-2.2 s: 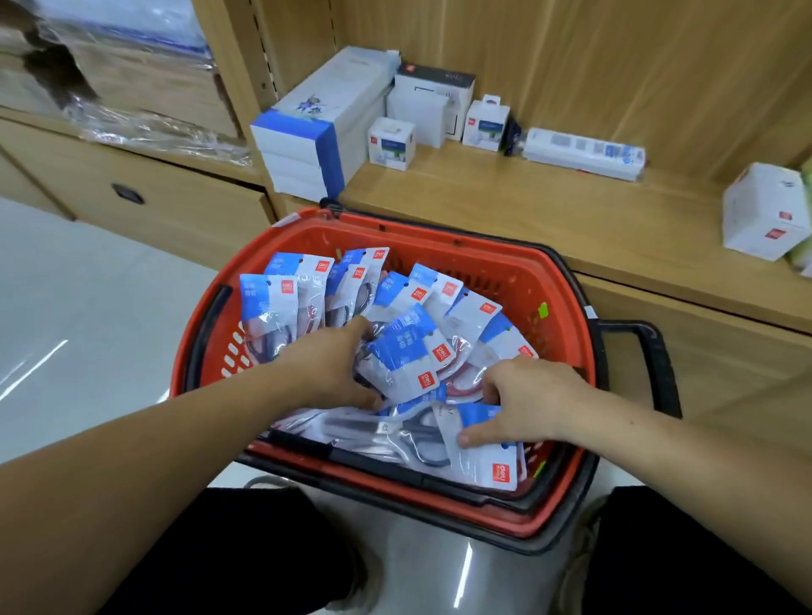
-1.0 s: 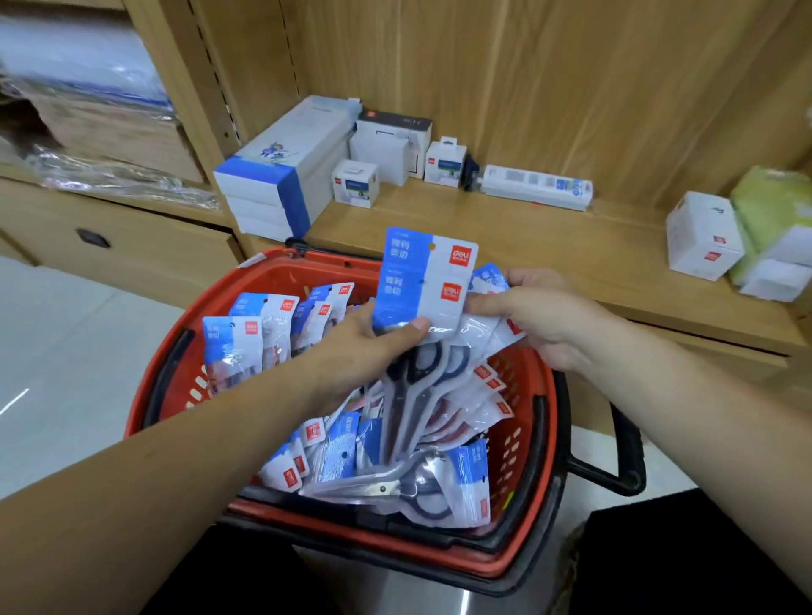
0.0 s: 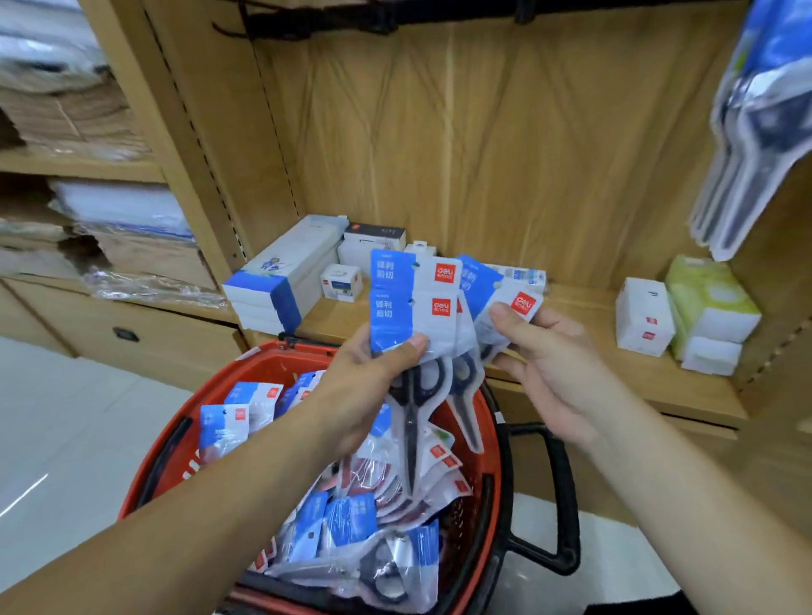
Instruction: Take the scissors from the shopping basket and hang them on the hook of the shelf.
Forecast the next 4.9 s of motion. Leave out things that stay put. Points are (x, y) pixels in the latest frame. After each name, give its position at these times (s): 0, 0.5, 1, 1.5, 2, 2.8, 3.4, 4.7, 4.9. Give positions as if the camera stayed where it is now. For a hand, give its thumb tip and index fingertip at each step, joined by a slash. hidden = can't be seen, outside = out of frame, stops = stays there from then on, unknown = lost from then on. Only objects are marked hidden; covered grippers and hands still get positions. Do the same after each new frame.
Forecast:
black-handled scissors pack: (480, 336) (537, 297) (803, 93) outside outside outside hidden hidden hidden
black-handled scissors pack: hidden (451, 318) (658, 178) (786, 135) (778, 136) outside outside hidden hidden
black-handled scissors pack: (416, 273) (416, 195) outside outside outside outside outside outside outside
black-handled scissors pack: (414, 374) (402, 302) (613, 145) (749, 100) (740, 103) (715, 115) (746, 108) outside outside
left hand: (426, 342)/(420, 321) (417, 263)/(423, 243) (631, 92)/(624, 78) (766, 38)/(750, 30) (754, 46)/(748, 34) (721, 60)/(714, 45) (755, 48)/(742, 40) outside outside
right hand: (491, 313)/(481, 303) (562, 240)/(551, 234) outside outside outside outside outside outside outside

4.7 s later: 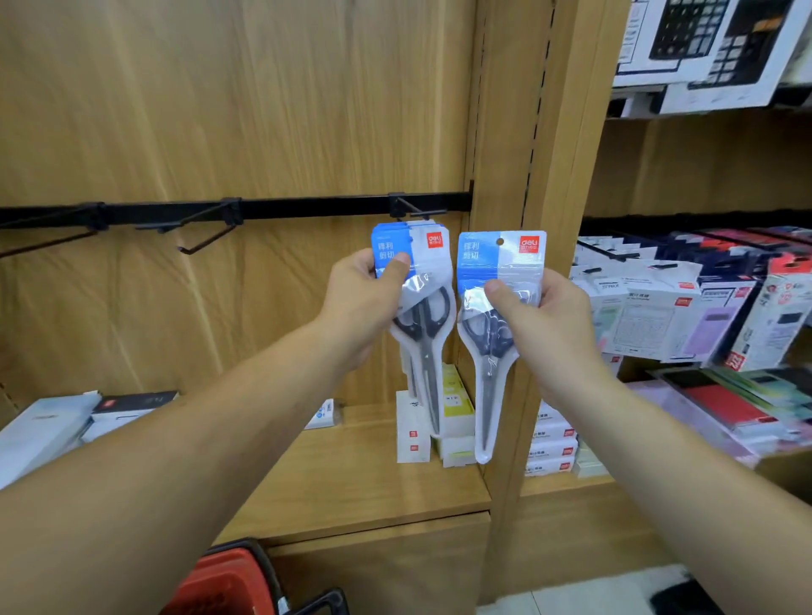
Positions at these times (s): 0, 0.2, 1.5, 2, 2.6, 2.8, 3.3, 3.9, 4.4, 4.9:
black-handled scissors pack: (420, 308) (417, 302) (393, 295) hidden hidden hidden hidden hidden hidden hidden
black-handled scissors pack: (495, 330) (495, 332) (432, 319) (421, 316) (426, 307) (424, 303) (415, 295) (415, 303) stops
left hand: (401, 258)/(411, 262) (401, 252)/(411, 260) (387, 235)/(368, 265) (404, 236)/(389, 255) (401, 232)/(384, 253) (401, 243)/(379, 254) (390, 265)/(393, 265) (364, 364)/(367, 361) outside outside
right hand: (493, 282)/(496, 267) (490, 285)/(494, 271) (430, 280)/(428, 266) (415, 280)/(422, 268) (415, 277)/(438, 279) (414, 305)/(450, 250) (403, 315)/(424, 258) (415, 358)/(420, 344) outside outside

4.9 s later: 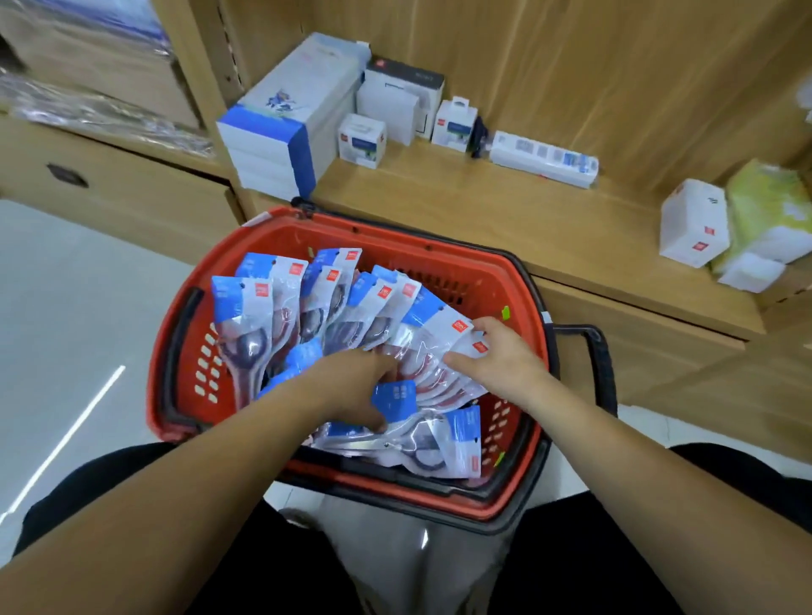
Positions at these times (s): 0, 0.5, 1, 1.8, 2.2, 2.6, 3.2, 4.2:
red-handled scissors pack: hidden hidden hidden (505, 305) (445, 278) (485, 247) (791, 112) outside
red-handled scissors pack: hidden hidden hidden (477, 318) (429, 286) (443, 283) (666, 109) outside
red-handled scissors pack: (421, 345) (421, 345) (408, 340) (428, 305) (388, 283) (399, 282) (581, 109) outside
left hand: (383, 426)/(385, 386) (376, 347)/(371, 324) (362, 358)/(346, 303) (435, 308)/(428, 288) (388, 269)/(396, 251) (401, 272)/(405, 250) (633, 66)/(628, 33) outside
right hand: (440, 357)/(464, 329) (451, 307)/(464, 311) (435, 339)/(444, 315) (457, 262)/(454, 220) (430, 252)/(421, 244) (445, 252)/(450, 225) (799, 29)/(793, 6) outside

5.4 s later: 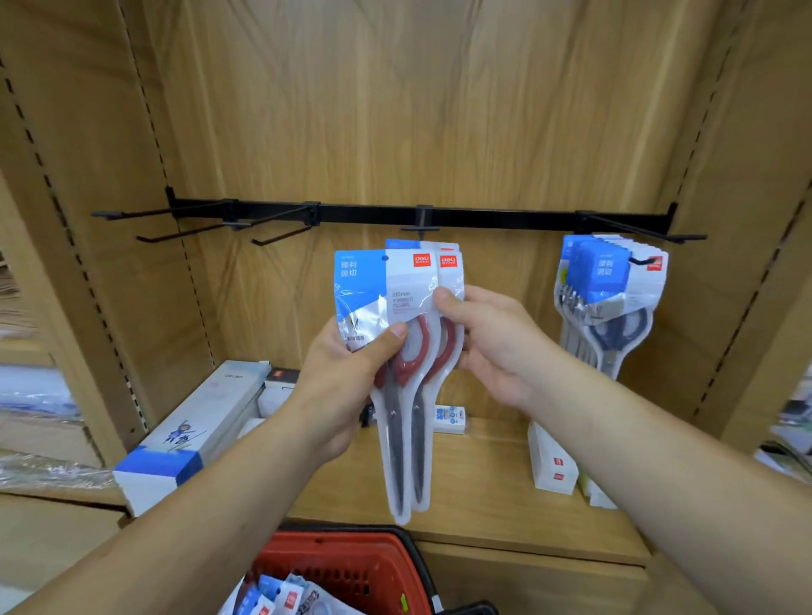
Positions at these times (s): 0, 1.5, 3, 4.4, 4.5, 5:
red-handled scissors pack: (441, 345) (412, 333) hidden hidden hidden hidden
red-handled scissors pack: (396, 355) (493, 363) (420, 321) stops
left hand: (402, 327)/(400, 307) (403, 273)/(411, 289) (394, 243)/(391, 264) outside outside outside
right hand: (434, 297)/(419, 299) (512, 296)/(514, 301) (437, 258)/(432, 291) outside outside outside

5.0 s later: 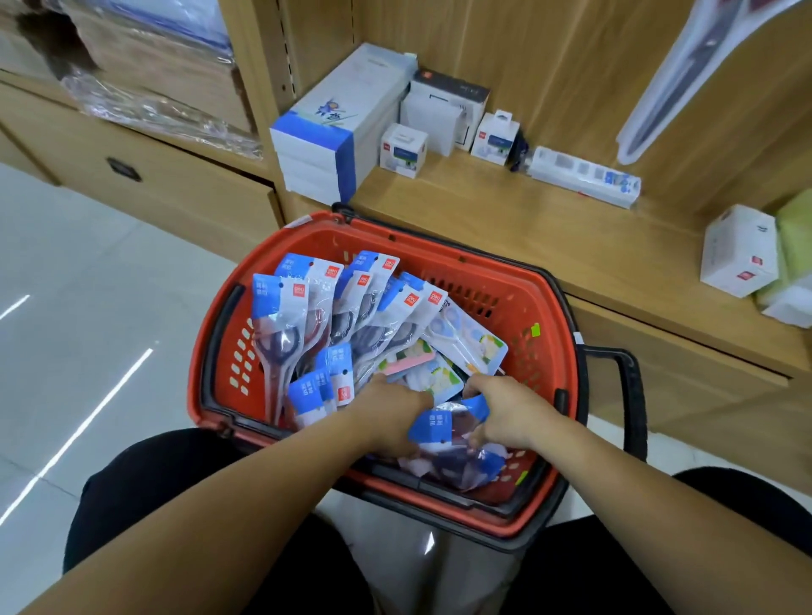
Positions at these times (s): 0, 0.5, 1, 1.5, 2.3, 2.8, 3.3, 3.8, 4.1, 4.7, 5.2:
red-handled scissors pack: (434, 434) (413, 382) (439, 382) (428, 372) (665, 179) outside outside outside outside hidden hidden
red-handled scissors pack: (469, 416) (439, 280) (410, 264) (420, 253) (729, 222) outside outside outside outside outside outside
gray-handled scissors pack: (450, 467) (478, 347) (482, 281) (479, 267) outside outside outside outside outside outside outside
left hand: (419, 449)/(421, 408) (419, 350)/(418, 344) (427, 325)/(441, 327) (423, 305)/(431, 296) (655, 74)/(664, 94) outside outside outside outside outside outside
right hand: (467, 448)/(464, 396) (523, 349)/(561, 323) (459, 304)/(459, 291) (472, 288)/(465, 267) (791, 197)/outside outside outside outside outside outside outside

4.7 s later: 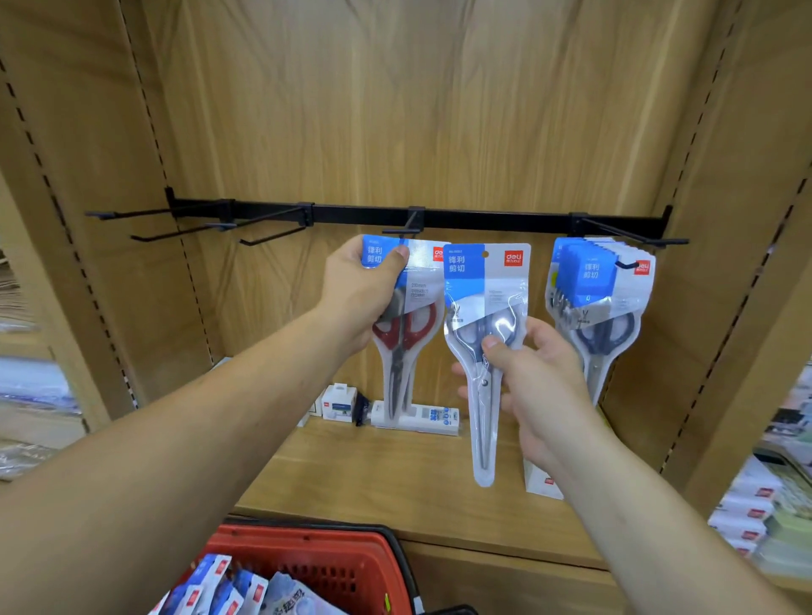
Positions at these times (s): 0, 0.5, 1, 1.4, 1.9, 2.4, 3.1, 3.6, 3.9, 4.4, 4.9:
gray-handled scissors pack: (486, 339) (483, 337) (533, 351) (631, 342) (631, 340) (611, 328) (556, 365) hidden hidden hidden hidden
bunch of packaged scissors: (213, 590) (213, 590) (213, 590) (213, 590) (213, 590) (213, 590) (213, 590) (213, 590) outside outside (237, 609)
left hand: (401, 244)/(396, 250) (389, 246)/(395, 255) (476, 280)/(454, 292) (623, 257)/(630, 275) (620, 261)/(615, 277) (579, 266)/(563, 284) outside outside outside outside outside/(174, 613)
right hand: (486, 339)/(488, 319) (485, 339)/(485, 319) (536, 345)/(531, 332) (657, 306)/(635, 346) (663, 305)/(636, 332) (644, 328)/(649, 334) outside outside outside (232, 590)/(267, 579) (221, 610)/(229, 591)

